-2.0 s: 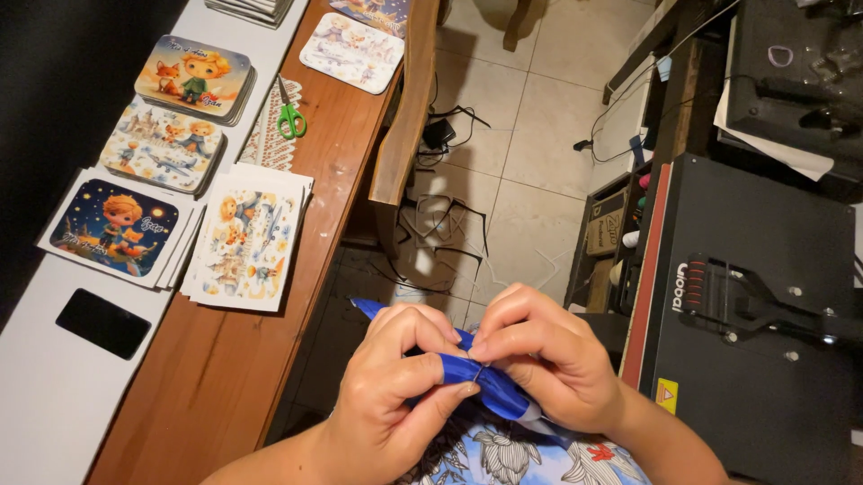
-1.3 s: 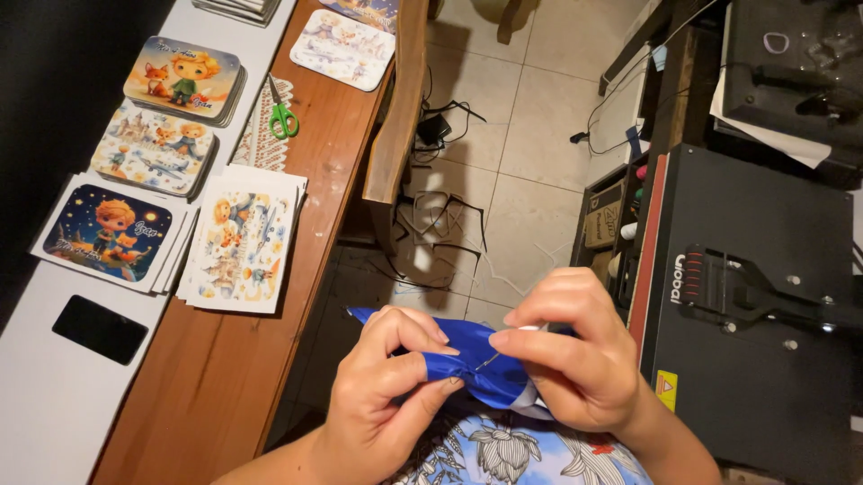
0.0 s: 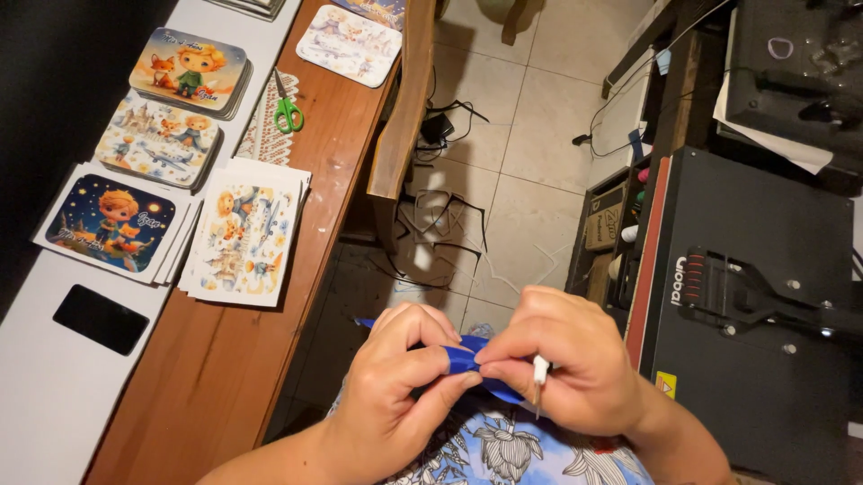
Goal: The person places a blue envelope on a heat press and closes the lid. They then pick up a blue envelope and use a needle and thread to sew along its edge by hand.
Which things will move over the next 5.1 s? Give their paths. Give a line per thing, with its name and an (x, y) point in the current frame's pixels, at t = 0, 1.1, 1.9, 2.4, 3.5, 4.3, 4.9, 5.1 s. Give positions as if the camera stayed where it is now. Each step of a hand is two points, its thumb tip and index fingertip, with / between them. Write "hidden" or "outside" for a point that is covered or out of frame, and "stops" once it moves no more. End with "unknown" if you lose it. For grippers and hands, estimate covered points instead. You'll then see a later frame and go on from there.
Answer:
blue fabric piece with grey lining: (472, 356) (502, 332) (490, 352) (504, 356) (489, 328) (474, 356) (505, 360) (505, 370)
white-handled seam ripper: (541, 370) hidden (562, 361) (608, 281) (482, 413) (535, 390) (554, 361) (524, 347)
left hand: (477, 373)/(477, 367) (452, 357)/(457, 353) (467, 365)/(457, 370) (460, 365)/(457, 373) (424, 347)/(436, 359) (452, 367)/(460, 355) (469, 366)/(481, 360) (475, 374)/(489, 367)
right hand: (487, 370)/(479, 356) (507, 473)/(512, 453) (532, 353)/(523, 350) (565, 289)/(555, 293) (500, 422)/(481, 397) (497, 394)/(489, 348) (546, 378)/(536, 340) (536, 361)/(517, 336)

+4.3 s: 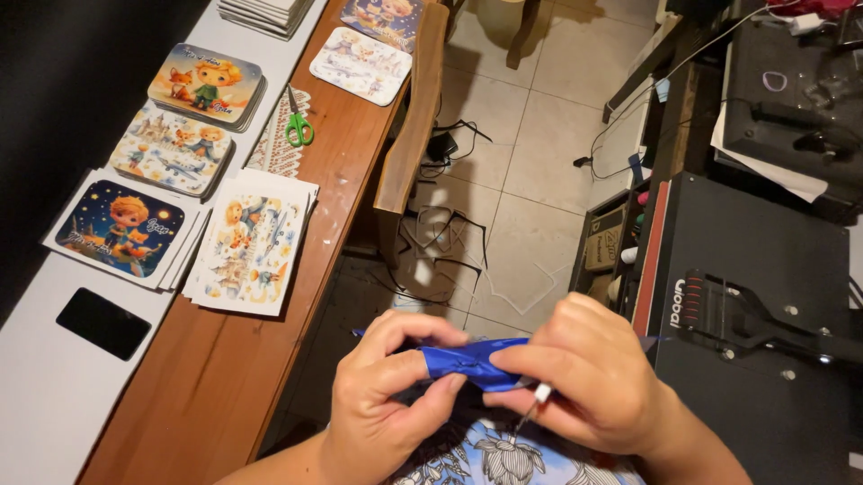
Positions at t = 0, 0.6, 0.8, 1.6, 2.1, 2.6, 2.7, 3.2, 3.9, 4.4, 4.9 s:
blue fabric piece with grey lining: (483, 362) (512, 367) (512, 377) (513, 386) (512, 386) (512, 393) (511, 394) (489, 371) (511, 377) (515, 387) (513, 388)
white-handled seam ripper: (541, 396) (559, 370) (531, 355) (518, 366) (519, 364) (507, 377) (506, 378) (536, 382) (552, 330) (531, 348) (516, 358)
left hand: (461, 372)/(469, 361) (478, 372)/(488, 366) (483, 379)/(496, 373) (487, 386)/(497, 380) (488, 385)/(499, 378) (487, 386)/(497, 383) (487, 387)/(495, 386) (493, 385)/(493, 385) (479, 374)/(488, 371) (482, 383)/(492, 381) (479, 382)/(491, 382)
right hand: (504, 400)/(497, 355) (552, 386)/(542, 349) (543, 369)/(524, 344) (544, 369)/(522, 355) (539, 366)/(522, 356) (527, 372)/(508, 366) (523, 372)/(503, 368) (513, 372)/(512, 375) (548, 343)/(530, 307) (544, 357)/(519, 344) (535, 361)/(509, 348)

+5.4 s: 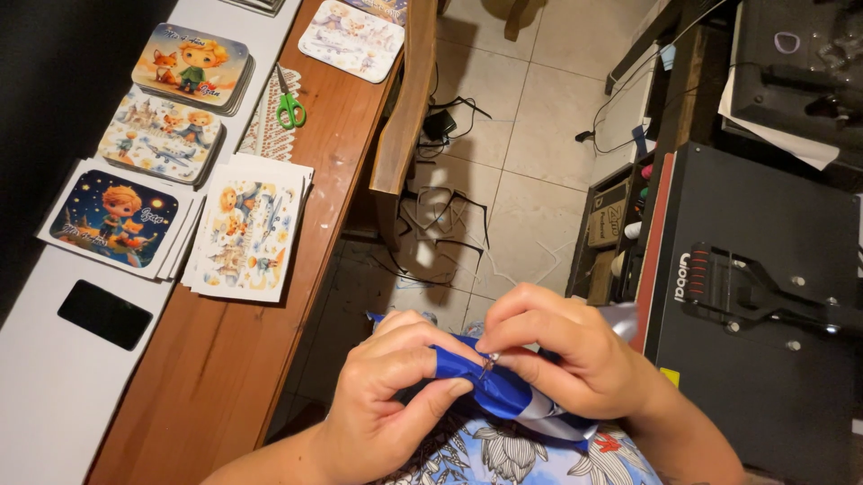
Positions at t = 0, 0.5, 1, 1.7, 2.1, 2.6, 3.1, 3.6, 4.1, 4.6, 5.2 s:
blue fabric piece with grey lining: (502, 388) (495, 387) (515, 375) (508, 366) (515, 369) (508, 385) (509, 385) (506, 391) (509, 380) (509, 370) (476, 366)
white-handled seam ripper: (492, 358) (488, 361) (532, 343) (570, 352) (559, 333) (513, 343) (507, 348) (491, 364) (556, 349) (627, 422) (565, 408)
left hand: (466, 380)/(478, 377) (468, 378)/(473, 378) (488, 381)/(492, 380) (475, 373)/(480, 376) (474, 374)/(484, 373) (476, 383)/(484, 381) (478, 382)/(484, 382) (479, 383)/(484, 386) (482, 385)/(491, 383) (477, 380)/(483, 379) (487, 382)/(490, 380)
right hand: (504, 357)/(481, 348) (504, 363)/(485, 347) (548, 346)/(527, 330) (549, 336)/(539, 339) (558, 335)/(541, 300) (535, 365)/(502, 343) (533, 363)/(500, 344) (513, 364)/(486, 355) (535, 362)/(522, 335) (560, 387)/(551, 387) (491, 367)/(491, 363)

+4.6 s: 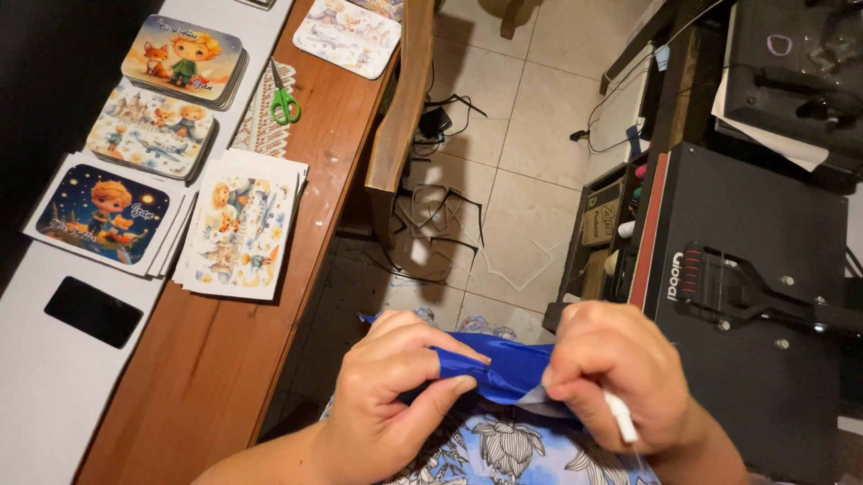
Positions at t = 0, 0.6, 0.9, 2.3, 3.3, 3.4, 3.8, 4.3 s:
blue fabric piece with grey lining: (504, 368) (471, 363) (502, 366) (504, 370) (478, 350) (491, 352) (490, 360) (475, 347)
white-handled seam ripper: (622, 419) (560, 405) (548, 314) (496, 351) (529, 364) (546, 344) (556, 350) (571, 354)
right hand: (556, 385)/(546, 384) (486, 365)/(486, 361) (535, 342)/(526, 309) (529, 348)/(497, 338) (500, 354)/(509, 357) (525, 330)/(522, 329) (504, 358)/(472, 334) (532, 364)/(521, 382)

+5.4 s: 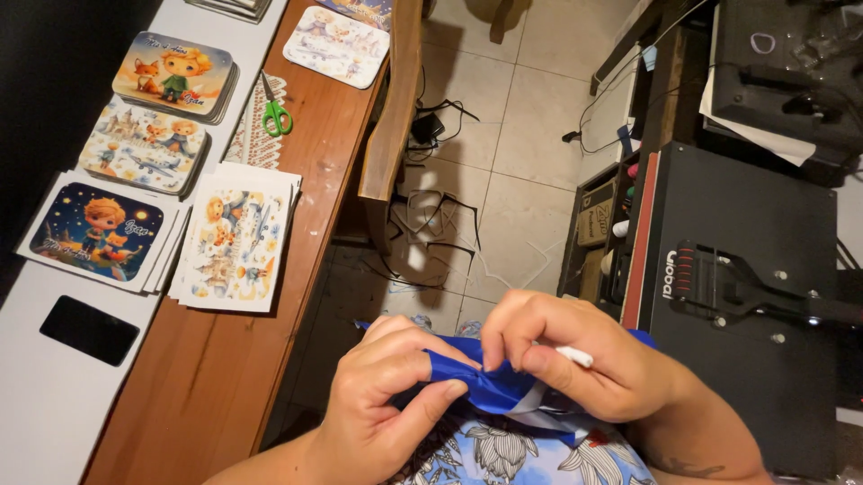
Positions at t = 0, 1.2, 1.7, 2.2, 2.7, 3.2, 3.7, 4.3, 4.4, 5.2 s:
blue fabric piece with grey lining: (491, 384) (512, 365) (480, 359) (513, 358) (478, 372) (502, 370) (516, 363) (518, 360) (505, 357) (492, 366)
white-handled seam ripper: (573, 356) (599, 231) (571, 384) (616, 238) (568, 393) (580, 349) (620, 227) (629, 180) (594, 285) (558, 340)
left hand: (460, 381)/(473, 379) (462, 379)/(472, 378) (474, 372)/(485, 371) (462, 367)/(470, 371) (474, 375)/(474, 379) (466, 378)/(469, 381) (469, 372)/(470, 381) (459, 378)/(464, 378) (452, 380)/(469, 365) (455, 365)/(467, 357)
right hand: (531, 354)/(516, 367) (584, 221)/(568, 201) (507, 369)/(493, 355) (561, 229)/(560, 218) (494, 373)/(480, 357) (533, 305)/(530, 312) (564, 239)/(550, 203) (585, 202)/(586, 149) (550, 336)/(519, 243) (501, 337)/(536, 359)

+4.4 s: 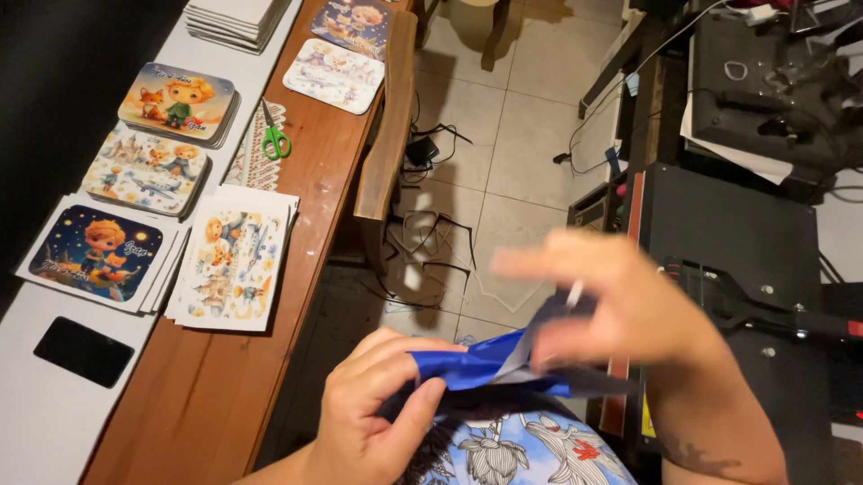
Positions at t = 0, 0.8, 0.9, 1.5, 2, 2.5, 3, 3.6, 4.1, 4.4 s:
blue fabric piece with grey lining: (491, 361) (480, 373) (473, 368) (460, 343) (461, 347) (493, 325) (505, 329) (502, 294) stops
white-handled seam ripper: (574, 294) (541, 346) (551, 334) (516, 417) (529, 374) (581, 300) (592, 293) (527, 351) (474, 342) (473, 341)
left hand: (440, 384)/(457, 370) (445, 372)/(457, 366) (440, 364)/(451, 375) (436, 356)/(455, 361) (436, 354)/(452, 364) (437, 361)/(453, 353) (446, 359)/(464, 325) (441, 348)/(462, 319) stops
right hand: (535, 343)/(504, 256) (487, 344)/(523, 366) (491, 332)/(512, 327) (462, 370)/(475, 356) (475, 335)/(478, 318) (515, 295)/(542, 323) (532, 285)/(549, 313) (548, 360)/(526, 326) (474, 349)/(480, 334) (474, 346)/(480, 335)

